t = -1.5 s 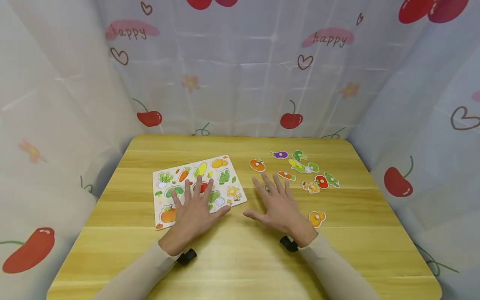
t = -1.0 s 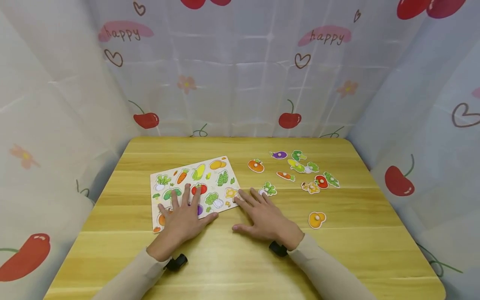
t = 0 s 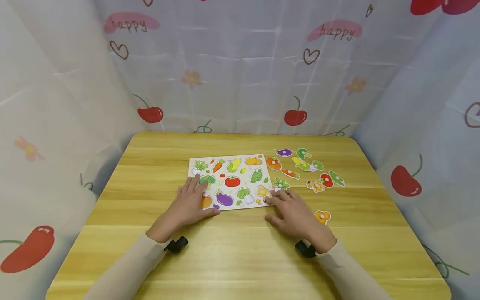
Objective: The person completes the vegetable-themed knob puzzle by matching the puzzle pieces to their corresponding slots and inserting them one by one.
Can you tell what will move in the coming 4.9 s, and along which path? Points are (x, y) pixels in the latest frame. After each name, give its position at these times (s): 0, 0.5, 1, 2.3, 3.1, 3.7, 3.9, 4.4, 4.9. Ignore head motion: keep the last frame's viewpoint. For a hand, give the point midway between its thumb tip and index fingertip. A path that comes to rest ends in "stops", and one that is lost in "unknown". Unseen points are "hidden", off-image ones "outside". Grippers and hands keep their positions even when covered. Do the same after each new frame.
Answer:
vegetable puzzle board: (229, 182) (244, 182) stops
white radish puzzle piece: (280, 186) (289, 186) (289, 186) (290, 190) (282, 181) (253, 172) (243, 170) (223, 169) (211, 169)
orange carrot puzzle piece: (291, 174) (299, 177) stops
orange pumpkin puzzle piece: (274, 163) (286, 166) stops
right hand: (268, 208) (280, 208) (287, 196) (291, 188) (284, 179) (254, 171) (245, 169) (225, 168) (213, 167)

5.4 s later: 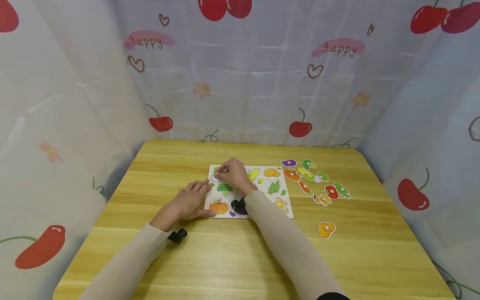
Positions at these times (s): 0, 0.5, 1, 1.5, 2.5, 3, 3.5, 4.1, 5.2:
right hand: (218, 175) (218, 175) (218, 174) (219, 176) (244, 177) (264, 181) (288, 180) (304, 181) (305, 188)

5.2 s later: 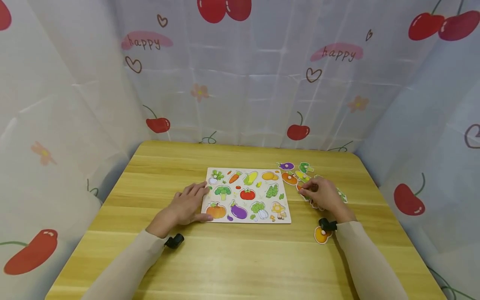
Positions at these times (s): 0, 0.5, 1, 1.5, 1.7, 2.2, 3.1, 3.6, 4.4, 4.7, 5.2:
orange carrot puzzle piece: (303, 192) (301, 190) (295, 183) (283, 179) (277, 178) (262, 176) (239, 175) (234, 178) stops
right hand: (303, 191) (303, 188) (297, 183) (285, 179) (279, 178) (264, 177) (242, 176) (237, 177) stops

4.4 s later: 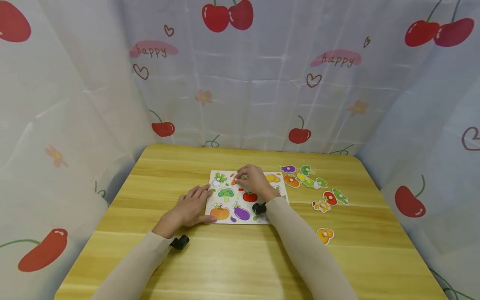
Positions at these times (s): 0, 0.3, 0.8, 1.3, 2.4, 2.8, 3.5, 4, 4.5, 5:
right hand: (237, 180) (237, 180) (238, 180) (241, 178) (283, 175) (300, 178) (306, 179) stops

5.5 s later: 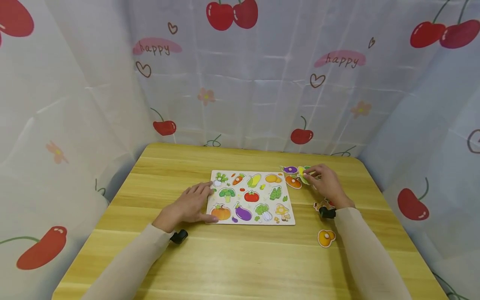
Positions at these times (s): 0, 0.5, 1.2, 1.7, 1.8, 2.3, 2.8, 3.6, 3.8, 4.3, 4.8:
yellow corn puzzle piece: (303, 174) (298, 173) (282, 174) (267, 175) (264, 177) (255, 180) stops
right hand: (307, 175) (300, 172) (286, 172) (269, 174) (267, 174) (257, 178) (256, 180) (254, 181) (255, 181) (257, 182) (264, 181)

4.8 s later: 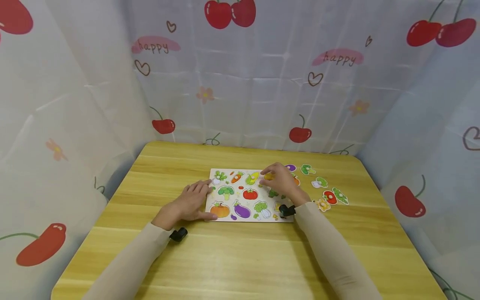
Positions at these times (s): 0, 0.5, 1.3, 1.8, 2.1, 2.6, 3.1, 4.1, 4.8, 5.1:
golden potato puzzle piece: (325, 233) (325, 233) (325, 233) (325, 233) (325, 233) (318, 225) (315, 221) (295, 186) (282, 174) (277, 174)
right hand: (263, 179) (276, 181) (304, 194) (319, 216) (324, 231) (321, 226) (318, 222) (298, 188) (286, 175) (281, 174)

